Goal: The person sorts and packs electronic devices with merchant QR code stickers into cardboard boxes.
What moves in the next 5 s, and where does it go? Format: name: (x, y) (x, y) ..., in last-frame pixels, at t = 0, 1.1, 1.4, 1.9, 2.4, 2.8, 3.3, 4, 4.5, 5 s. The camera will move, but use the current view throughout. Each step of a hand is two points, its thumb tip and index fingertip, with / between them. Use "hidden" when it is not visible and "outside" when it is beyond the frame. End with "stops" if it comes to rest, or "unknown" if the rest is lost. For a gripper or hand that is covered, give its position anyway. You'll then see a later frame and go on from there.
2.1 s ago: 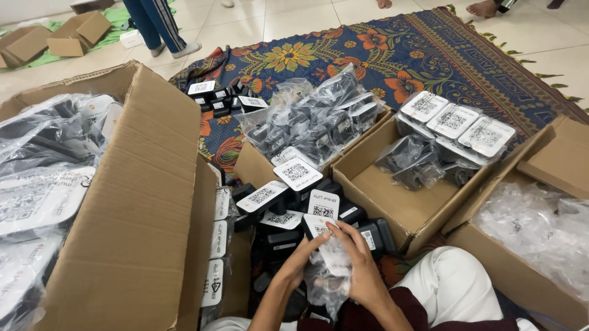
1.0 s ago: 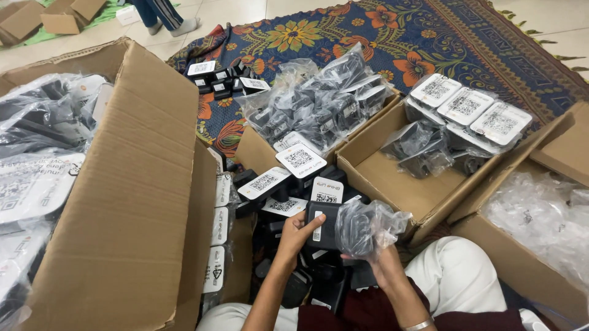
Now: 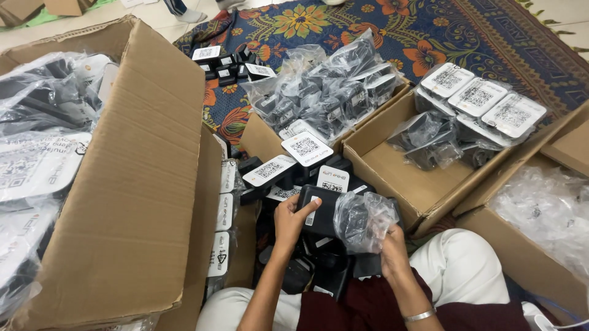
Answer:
black QR payment device: (328, 212) (338, 200) (347, 201) (349, 197) (346, 211) stops
clear plastic bag: (365, 221) (397, 209) (383, 202) (366, 205) (393, 213) (446, 197) (499, 203) hidden hidden hidden
black QR payment device: (434, 152) (434, 152) (434, 152) (434, 152) (434, 152) (434, 152) (434, 152) (427, 139) (424, 171) (364, 193)
clear plastic bag: (434, 154) (434, 154) (434, 154) (434, 154) (434, 154) (434, 154) (434, 154) (427, 142) (423, 169) (361, 191)
left hand: (317, 201)/(317, 200) (319, 200)/(314, 196) (338, 216)/(323, 194) (335, 207)/(316, 189) (384, 223)/(384, 204) (437, 202)/(434, 188) (462, 185)/(462, 168) (420, 150)/(430, 142) (408, 166)/(420, 150) (344, 187)/(341, 174)
right hand: (371, 224)/(367, 217) (407, 210)/(405, 202) (390, 216)/(392, 204) (373, 224)/(375, 206) (386, 223)/(389, 210) (439, 216)/(451, 196) (477, 194)/(474, 210) (443, 196)/(444, 208) (442, 198)/(446, 207) (461, 200)/(482, 199)

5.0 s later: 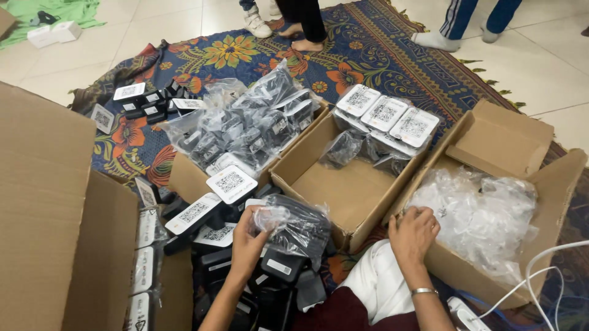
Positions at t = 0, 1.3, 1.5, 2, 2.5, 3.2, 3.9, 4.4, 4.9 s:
black QR payment device: (296, 227) (303, 234) (289, 247) (265, 258) (278, 262) (280, 270) stops
clear plastic bag: (293, 226) (298, 233) (282, 243) (256, 257) (270, 268) (268, 274) (273, 283) (277, 283) (277, 286)
left hand: (274, 225)/(270, 212) (237, 222)/(253, 213) (253, 226)/(269, 219) (232, 218)/(266, 216) (264, 236)/(289, 235) (287, 267)/(297, 255) (291, 273)/(301, 264) (257, 249)/(263, 211) (269, 241)/(277, 221)
right hand: (391, 216)/(408, 212) (345, 239)/(323, 232) (304, 267)/(304, 238) (285, 293)/(265, 264) (270, 298)/(278, 240) (266, 311)/(268, 252) (260, 311)/(265, 264) (268, 307)/(274, 266) (268, 311)/(274, 268)

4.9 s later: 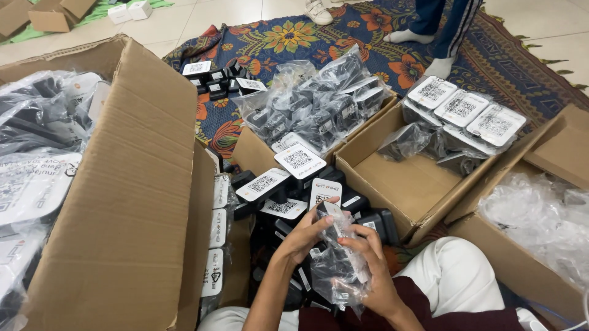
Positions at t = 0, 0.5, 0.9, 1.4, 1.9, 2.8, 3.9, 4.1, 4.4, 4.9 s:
black QR payment device: (341, 246) (345, 240) (345, 241) (349, 236) (347, 228) (339, 215) (349, 202) stops
clear plastic bag: (339, 260) (345, 266) (349, 267) (361, 256) (374, 241) (405, 230) (380, 222) (391, 231) (486, 215) (495, 238)
left hand: (332, 217)/(337, 201) (352, 242)/(335, 205) (355, 246)/(338, 206) (343, 224)/(334, 201) (329, 210)/(336, 210) (323, 209)/(321, 214) (376, 240)/(370, 218) (383, 241)/(383, 232) (468, 225)/(472, 209) (496, 237)/(493, 225)
right hand: (331, 280)/(340, 242) (331, 272)/(370, 210) (337, 275)/(349, 216) (367, 251)/(361, 225) (385, 240)/(378, 224) (422, 228)/(429, 217) (386, 238)/(386, 219) (389, 251)/(402, 225) (495, 231)/(504, 220) (494, 256)/(497, 241)

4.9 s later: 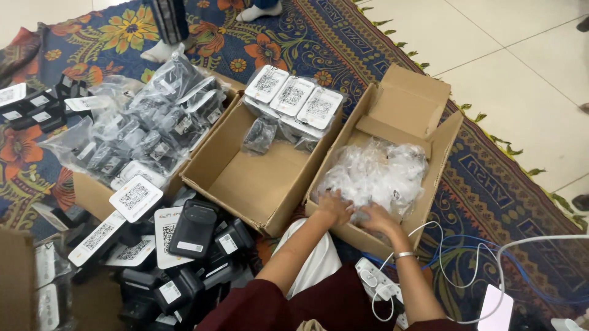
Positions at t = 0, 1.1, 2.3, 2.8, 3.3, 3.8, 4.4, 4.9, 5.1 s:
black QR payment device: (260, 135) (260, 135) (275, 134) (249, 145) (194, 227) (188, 222) (190, 230) stops
clear plastic bag: (260, 136) (260, 136) (274, 136) (247, 145) (195, 228) (190, 224) (191, 231) stops
left hand: (355, 210)/(353, 198) (333, 213)/(337, 202) (271, 149)/(277, 126) (235, 152)/(218, 131) (154, 231)/(157, 218) (144, 227)/(154, 216) (134, 231)/(159, 216) (115, 255)/(161, 218) (147, 254)/(169, 222)
right hand: (359, 224)/(361, 209) (367, 217)/(364, 205) (283, 171)/(285, 173) (280, 169)/(283, 172) (287, 177)/(290, 178) (253, 215)/(265, 201) (213, 242)/(208, 228) (219, 242)/(210, 234) (219, 244)/(211, 237)

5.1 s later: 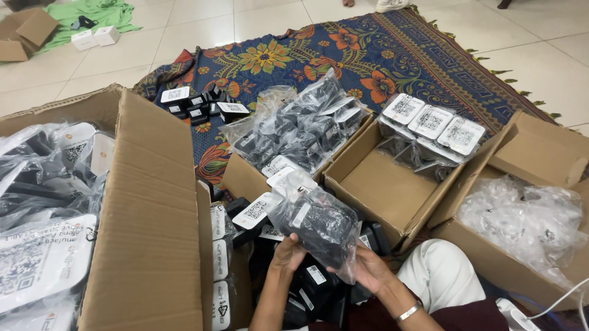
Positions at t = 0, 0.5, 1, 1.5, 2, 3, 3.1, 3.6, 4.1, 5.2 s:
black QR payment device: (320, 227) (321, 228) (337, 209) (321, 248) (327, 252) (337, 232) (335, 230) (327, 232) (339, 226) (278, 208)
clear plastic bag: (318, 225) (319, 226) (334, 209) (319, 250) (325, 258) (338, 255) (341, 259) (353, 243) (356, 227) (381, 208)
left hand: (293, 235)/(303, 215) (307, 242)/(315, 219) (324, 228)/(320, 213) (303, 217)/(320, 218) (328, 235)/(332, 222) (338, 240)/(343, 234) (328, 231)/(321, 216) (305, 218)/(311, 220) (320, 222)/(319, 217) (252, 209)/(259, 208)
right hand: (351, 243)/(339, 236) (349, 248)/(334, 231) (362, 231)/(354, 215) (334, 279)/(313, 247) (332, 277)/(335, 233) (339, 259)/(340, 234) (343, 256)/(342, 237) (350, 256)/(348, 230) (360, 231)/(352, 225) (424, 210)/(418, 216)

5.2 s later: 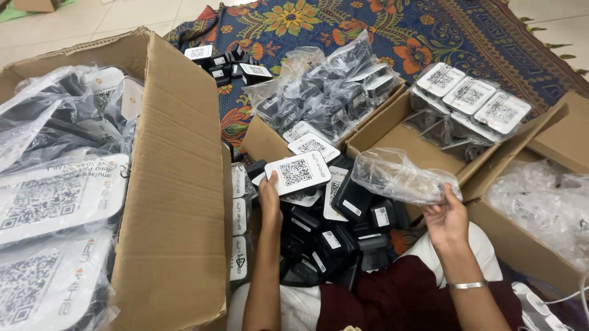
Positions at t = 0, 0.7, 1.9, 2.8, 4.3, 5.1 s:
black QR payment device: (297, 173) (303, 182) (310, 178) stops
clear plastic bag: (403, 178) (418, 175) (496, 179) hidden hidden hidden
bagged QR payment device: (502, 112) (502, 112) (502, 112) (502, 112) (497, 112) (415, 195)
left hand: (272, 172)/(278, 172) (291, 182)/(277, 171) (453, 203)/(459, 184) (439, 200)/(441, 183) (431, 170)/(422, 177) (382, 182)/(406, 189)
right hand: (449, 183)/(442, 189) (464, 187)/(457, 191) (479, 183)/(515, 162) (444, 196)/(446, 204) (474, 129)/(477, 132) (444, 175)/(437, 165)

